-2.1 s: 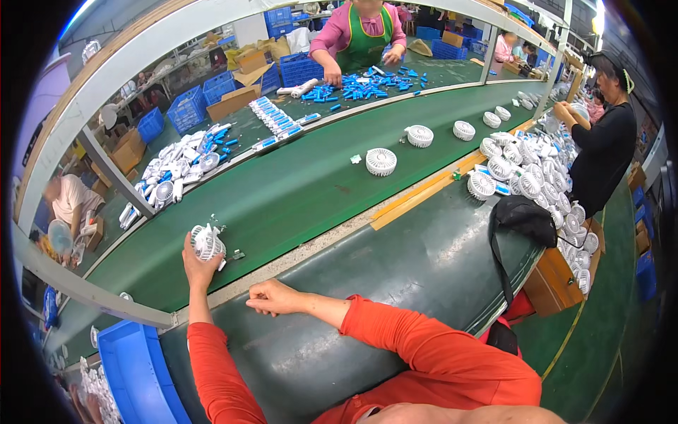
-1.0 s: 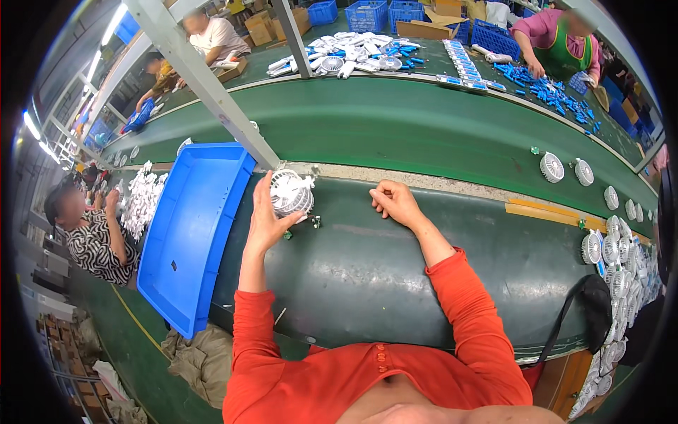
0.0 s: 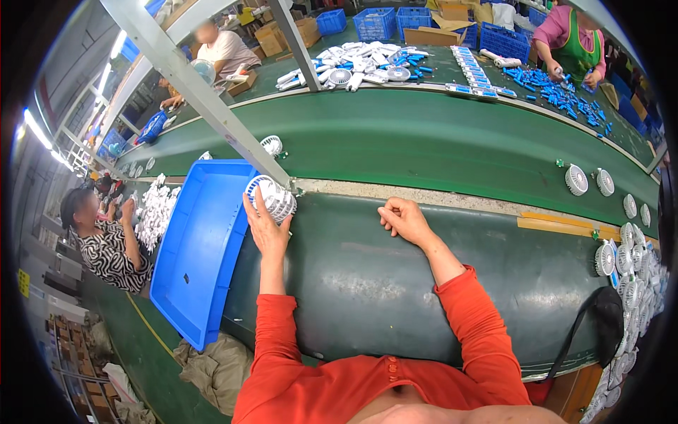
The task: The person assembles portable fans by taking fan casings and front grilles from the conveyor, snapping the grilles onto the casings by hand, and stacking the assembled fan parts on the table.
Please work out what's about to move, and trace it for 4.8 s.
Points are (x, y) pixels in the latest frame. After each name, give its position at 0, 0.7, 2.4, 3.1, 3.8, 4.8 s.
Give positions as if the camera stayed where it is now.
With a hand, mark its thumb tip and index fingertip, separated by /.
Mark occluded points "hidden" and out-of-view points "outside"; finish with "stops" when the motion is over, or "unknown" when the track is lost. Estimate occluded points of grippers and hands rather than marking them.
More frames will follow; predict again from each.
left hand: (288, 218)/(257, 188) (391, 226)/(391, 202) (269, 200)/(268, 191) (278, 200)/(285, 187) (411, 368)/(429, 378) (446, 344)/(470, 322)

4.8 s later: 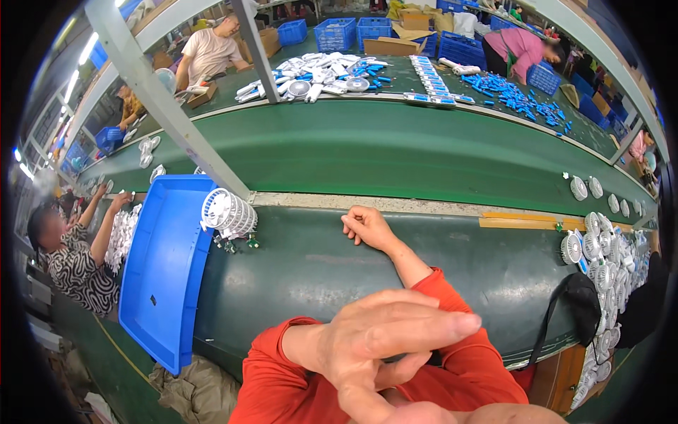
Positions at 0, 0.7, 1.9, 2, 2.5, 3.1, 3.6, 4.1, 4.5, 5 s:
left hand: (425, 344)/(450, 318) (432, 388)/(490, 336) unknown
right hand: (343, 218)/(348, 227) (337, 218)/(343, 228) (346, 234)/(354, 241) (346, 236)/(355, 242) (351, 239)/(359, 244) (349, 240)/(358, 247) (346, 240)/(354, 245) (355, 239)/(361, 240) (352, 243)/(360, 249) (355, 241)/(361, 249)

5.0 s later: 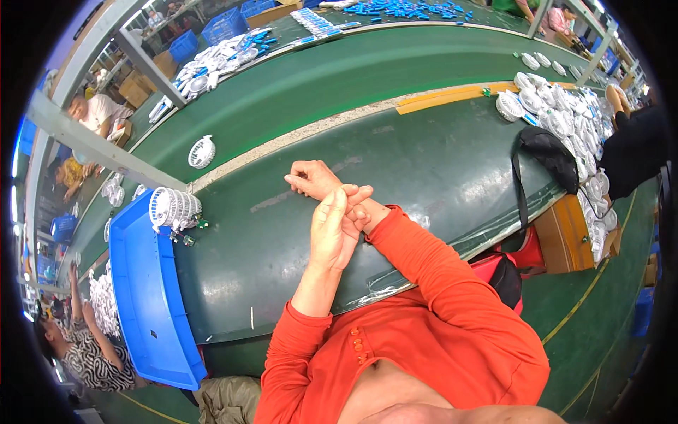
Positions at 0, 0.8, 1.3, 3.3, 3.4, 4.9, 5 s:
white fan casing with circuit board: (201, 153) (201, 153) (218, 144) (240, 202) (237, 204) (200, 193) (197, 195)
left hand: (336, 191)/(353, 188) (274, 177)/(278, 174) (214, 149)/(198, 145) (249, 190)/(257, 180) (247, 191)/(256, 181) (227, 188)/(240, 168) (227, 189)/(239, 170)
right hand: (288, 177)/(298, 183) (287, 177)/(295, 184) (280, 178)/(293, 186) (301, 160)/(308, 168) (299, 160)/(307, 168) (210, 165)/(200, 154) (212, 164)/(205, 155)

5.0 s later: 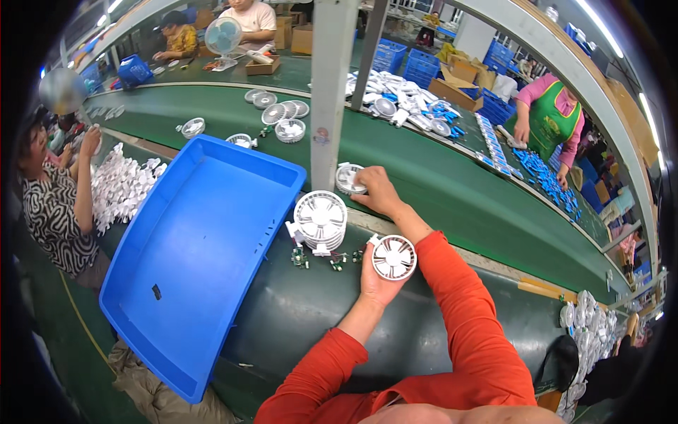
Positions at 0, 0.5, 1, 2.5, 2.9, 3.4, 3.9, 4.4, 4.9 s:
white fan casing with circuit board: (393, 258) (420, 276) (422, 282) (420, 277) (421, 291) (424, 278) (415, 279) (406, 294) (411, 296)
white fan casing with circuit board: (351, 178) (359, 244) (354, 275) stops
round white fan grille: hidden hidden hidden (353, 176) (359, 254) (355, 272) stops
round white fan grille: (299, 108) (299, 108) (299, 108) (299, 108) (299, 108) (299, 108) (299, 108) (368, 126) (377, 142)
pair of round white fan grilles: (279, 112) (279, 112) (279, 112) (279, 112) (279, 112) (279, 112) (279, 112) (346, 131) (368, 134)
left hand: (370, 243)/(393, 237) (412, 251)/(429, 255) (415, 255)/(432, 258) (419, 252)/(435, 253) (419, 255)/(432, 255) (417, 252)/(432, 257) (400, 256)/(419, 257) (397, 272)/(413, 272) (398, 274)/(413, 275)
right hand: (355, 197)/(358, 184) (380, 248)/(386, 241) (324, 163)/(323, 148) (367, 185)/(369, 182) (379, 272)/(378, 264) (367, 197)/(365, 188) (345, 166)/(355, 142) (330, 133)/(345, 107) (346, 138)/(361, 124)

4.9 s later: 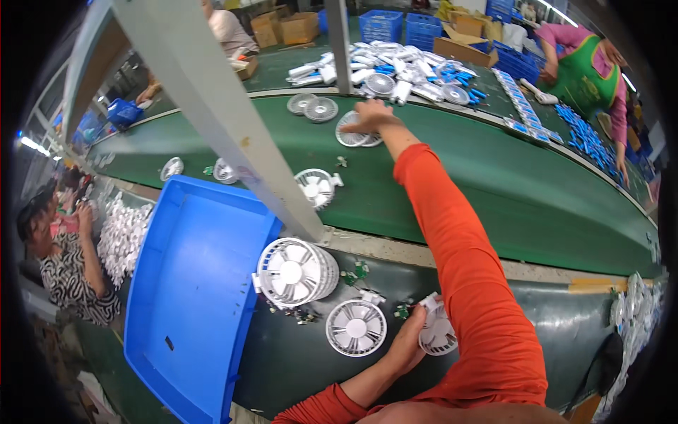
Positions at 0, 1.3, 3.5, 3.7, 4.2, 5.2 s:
white fan casing with circuit board: (438, 329) (437, 315) (347, 318) stops
white fan casing with circuit board: hidden hidden (397, 197) (404, 202) (465, 265) (420, 284)
round white fan grille: (371, 136) (492, 261) (478, 271) (470, 273) (471, 265) (456, 313)
pair of round white fan grilles: (355, 129) (500, 319) (492, 324) stops
left hand: (420, 306)/(442, 299) (418, 281)/(445, 281) (395, 195)/(376, 169) (399, 196)/(392, 182) (442, 243)/(459, 238) (460, 297)/(466, 279)
right hand: (341, 132)/(359, 110) (506, 272)/(514, 251) (481, 276)/(503, 241) (459, 293)/(472, 259) (465, 296)/(491, 258) (437, 335)/(460, 305)

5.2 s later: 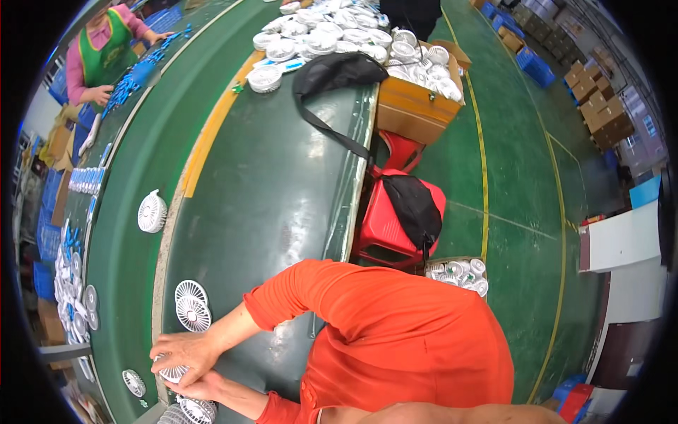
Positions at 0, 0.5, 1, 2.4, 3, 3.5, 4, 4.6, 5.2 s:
white fan casing with circuit board: (172, 368) (160, 388) (166, 377) (146, 403) stops
round white fan grille: (172, 366) (167, 385) (160, 379) hidden hidden hidden hidden hidden hidden
white fan casing with circuit board: (154, 214) (154, 214) (154, 214) (154, 214) (130, 331) (152, 327) (166, 344) (162, 362) (158, 356)
round white fan grille: hidden hidden hidden (111, 293) (141, 268) (135, 306) (156, 348) (155, 360) (150, 355)
round white fan grille: hidden hidden hidden (108, 279) (176, 274) stops
left hand: (160, 364)/(156, 346) (154, 321)/(143, 313) (167, 379)/(157, 380) (182, 349)/(172, 349) (132, 344)/(132, 361) (137, 345)/(136, 345) (151, 371)/(148, 358) (145, 382)/(138, 367) (149, 373)/(147, 358)
right hand: (184, 385)/(160, 373) (149, 379)/(152, 385) (160, 379)/(147, 373) (119, 291)/(113, 287) (148, 271)/(147, 271) (142, 305)/(136, 299) (166, 357)/(141, 345) (158, 374)/(140, 353) (152, 371)/(138, 355)

